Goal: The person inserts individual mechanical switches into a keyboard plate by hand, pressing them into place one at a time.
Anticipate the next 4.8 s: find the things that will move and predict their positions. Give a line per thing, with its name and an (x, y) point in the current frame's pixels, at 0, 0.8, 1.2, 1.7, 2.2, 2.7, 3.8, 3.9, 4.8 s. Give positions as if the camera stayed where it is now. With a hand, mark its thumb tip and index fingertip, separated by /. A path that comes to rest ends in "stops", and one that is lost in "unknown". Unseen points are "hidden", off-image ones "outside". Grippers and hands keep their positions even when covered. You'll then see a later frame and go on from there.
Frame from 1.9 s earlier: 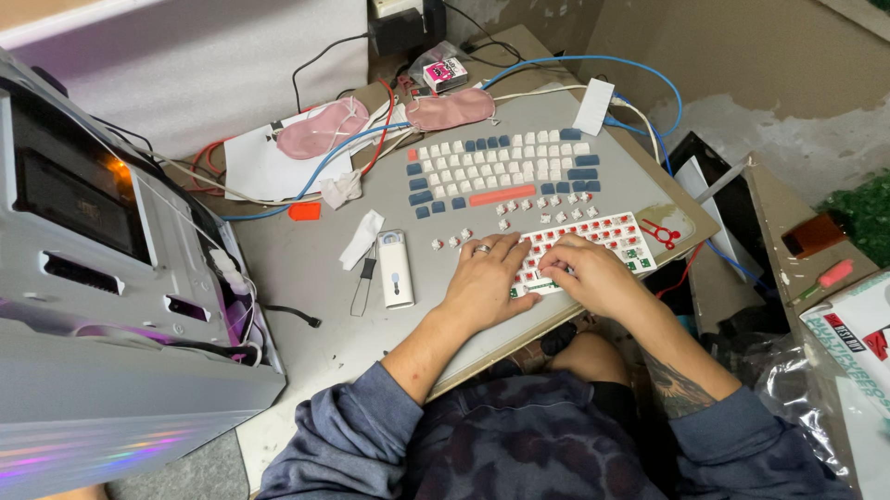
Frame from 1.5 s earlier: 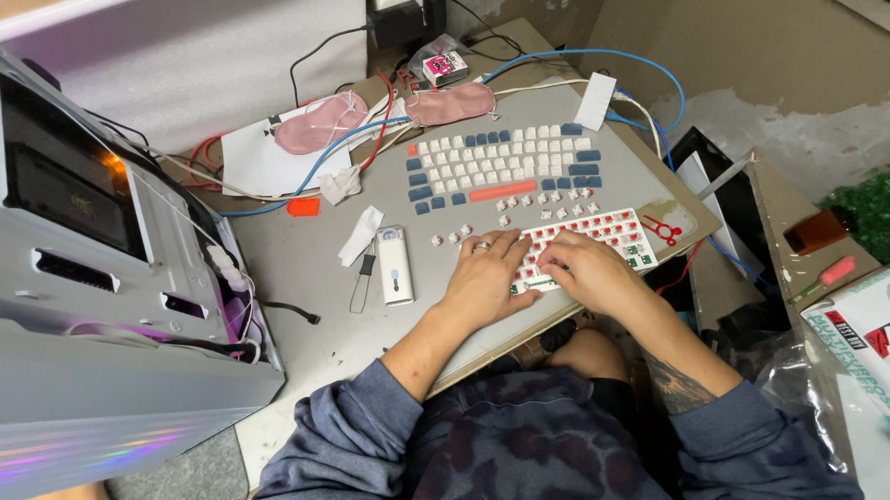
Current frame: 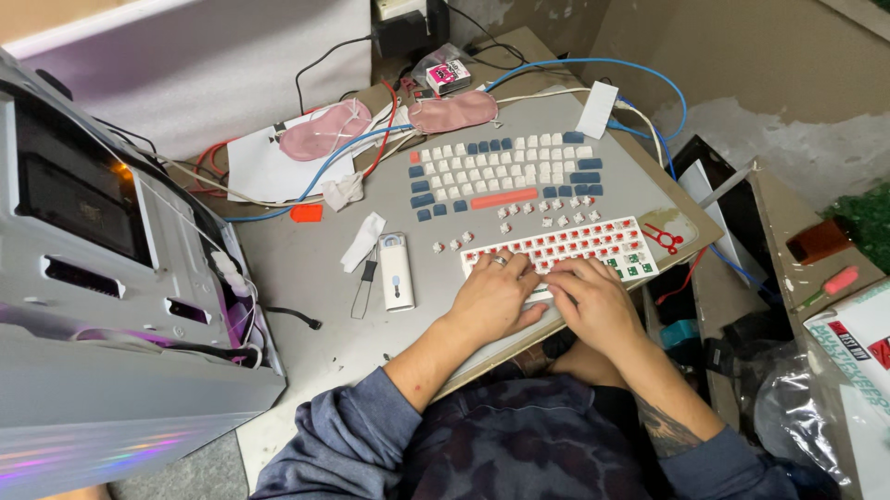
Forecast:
white switch with red stem: (502, 212) hidden hidden (527, 217) (567, 243) (558, 266) (553, 276) (552, 275) hidden
left hand: (542, 310)/(534, 281) (496, 232)/(494, 224) (513, 229)/(501, 225) (521, 218)/(526, 210) (541, 269)/(551, 240) (541, 292)/(541, 248) (537, 285)/(543, 254) (537, 286)/(543, 255) (536, 276)/(538, 253)
right hand: (552, 290)/(548, 280) (530, 235)/(526, 223) (519, 230)/(511, 213) (534, 223)/(533, 211) (576, 254)/(573, 245) (565, 274)/(564, 266) (561, 277)/(560, 272) (562, 278)/(561, 273) (551, 261)/(552, 255)

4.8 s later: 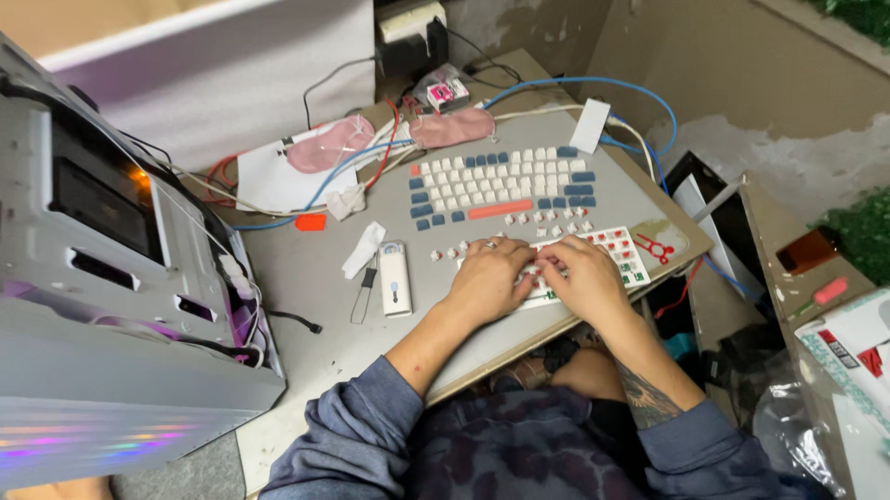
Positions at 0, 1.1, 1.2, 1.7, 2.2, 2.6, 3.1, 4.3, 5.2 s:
white switch with red stem: (509, 219) (519, 213) (521, 217) (552, 246) (553, 265) (550, 268) (549, 268) hidden hidden
white switch with red stem: (521, 218) (521, 218) (521, 218) (521, 218) (521, 218) (521, 218) (521, 218) (521, 218) (540, 224)
left hand: (528, 279)/(530, 256) (517, 228)/(522, 210) (520, 229)/(521, 214) (540, 280)/(541, 247) (544, 296)/(542, 254) (546, 297)/(544, 256) (545, 298)/(544, 255) (539, 281)/(537, 268) (533, 223)/(531, 223)
right hand: (543, 264)/(544, 259) (526, 219)/(521, 209) (528, 224)/(525, 217) (564, 258)/(559, 247) (562, 272)/(560, 264) (562, 273)/(558, 268) (560, 276)/(559, 270) (556, 269)/(557, 264) (540, 231)/(540, 218)

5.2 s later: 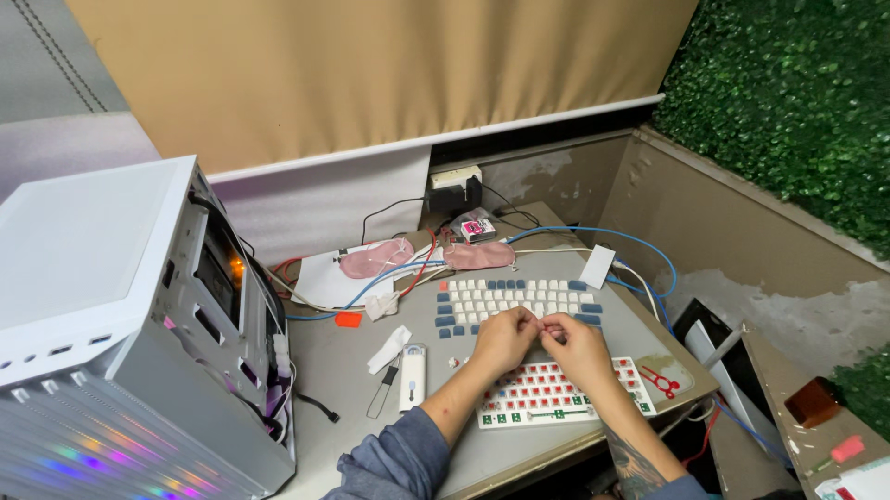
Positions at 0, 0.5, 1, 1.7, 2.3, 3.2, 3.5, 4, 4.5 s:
white switch with red stem: (540, 325) (555, 340) (554, 362) (552, 365) (551, 366) hidden hidden hidden hidden
white switch with red stem: (533, 317) (533, 317) (533, 317) (533, 317) (533, 317) (533, 317) (541, 320) (554, 325) (568, 331)
left hand: (536, 327)/(534, 327) (551, 347)/(554, 346) (551, 405)/(554, 365) (549, 403)/(557, 377) (550, 402)/(556, 375) (539, 359)/(539, 349) (539, 328)/(539, 325) (548, 330)/(542, 328) (559, 338)/(566, 325)
right hand: (542, 335)/(542, 323) (567, 356)/(563, 344) (570, 377)/(568, 368) (569, 377)/(570, 373) (568, 379)/(568, 373) (568, 357)/(569, 352) (559, 331)/(557, 324) (552, 331)/(553, 328) (579, 337)/(573, 330)

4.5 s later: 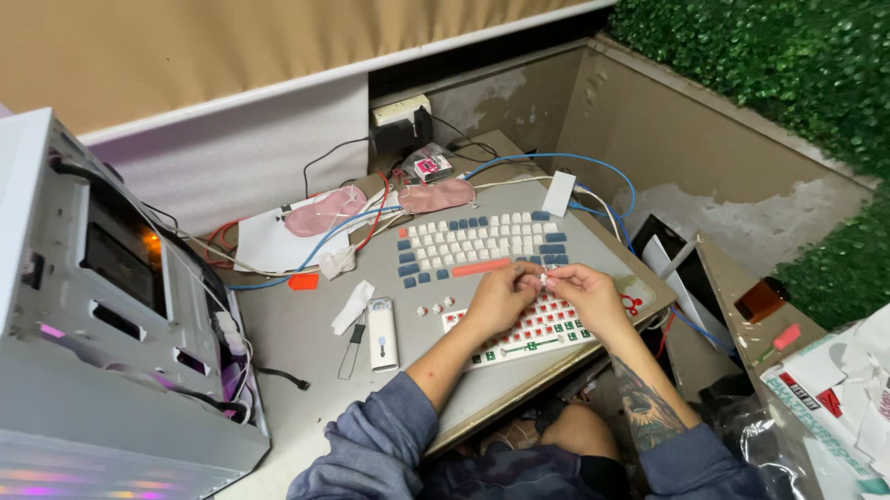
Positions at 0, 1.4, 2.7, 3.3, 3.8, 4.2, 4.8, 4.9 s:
white switch with red stem: (544, 279) (551, 323) hidden hidden hidden hidden hidden hidden
white switch with red stem: (525, 270) (525, 270) (525, 270) (525, 270) (525, 270) (525, 270) (545, 274) (548, 275)
left hand: (535, 287)/(542, 274) (537, 335)/(544, 323) (529, 347)/(534, 319) (537, 378)/(521, 328) (540, 385)/(506, 312) (540, 356)/(514, 298) (541, 281)/(535, 276) (540, 282)/(535, 276)
right hand: (554, 284)/(548, 277) (559, 328)/(559, 323) (557, 331)/(553, 321) (543, 339)/(540, 325) (518, 346)/(521, 304) (530, 325)/(529, 294) (552, 274)/(552, 268) (552, 275)/(552, 269)

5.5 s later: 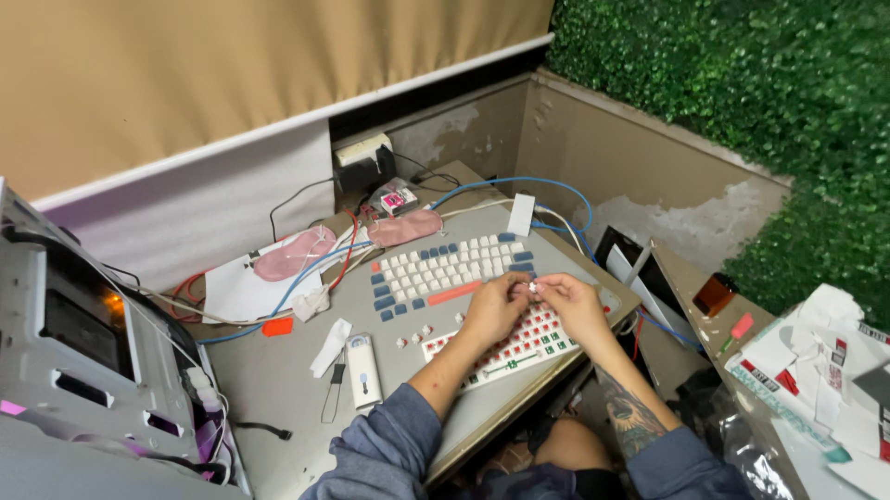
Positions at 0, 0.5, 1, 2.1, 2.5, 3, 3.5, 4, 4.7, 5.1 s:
white switch with red stem: (533, 286) (548, 311) (544, 318) stops
left hand: (526, 296)/(529, 280) (539, 342)/(537, 306) stops
right hand: (542, 288)/(536, 283) (557, 317)/(552, 312) (548, 323)/(548, 320) (548, 321)/(551, 318) (544, 325)/(550, 321) stops

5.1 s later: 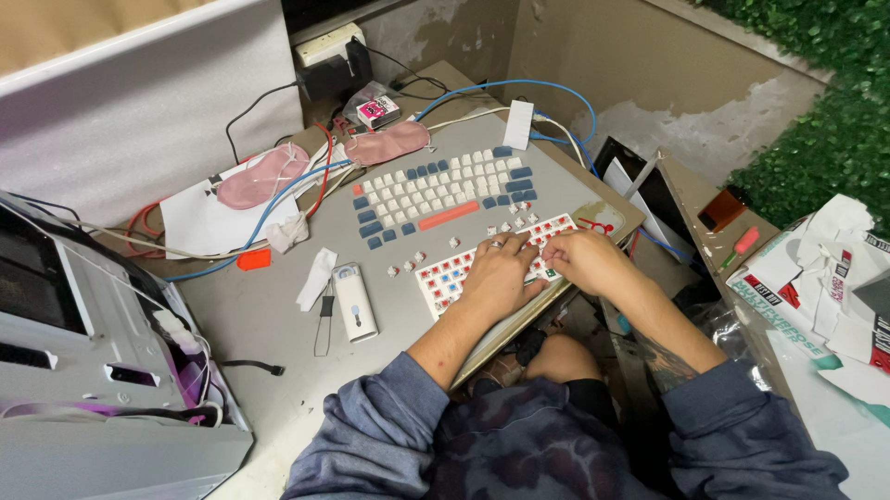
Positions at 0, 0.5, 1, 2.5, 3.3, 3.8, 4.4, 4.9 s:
white switch with red stem: (513, 208) (513, 208) (513, 208) hidden (550, 236) (557, 246) (551, 248) (548, 252)
left hand: (542, 285)/(535, 248) (543, 287)/(536, 249) (543, 282)/(537, 264) (521, 217)/(513, 213) (544, 248)/(545, 234) (543, 274)/(544, 253) stops
right hand: (551, 265)/(549, 258) (552, 265)/(551, 261) (560, 266)/(552, 257) (530, 212)/(530, 206) (557, 242)/(554, 233) (560, 253)/(559, 252) stops

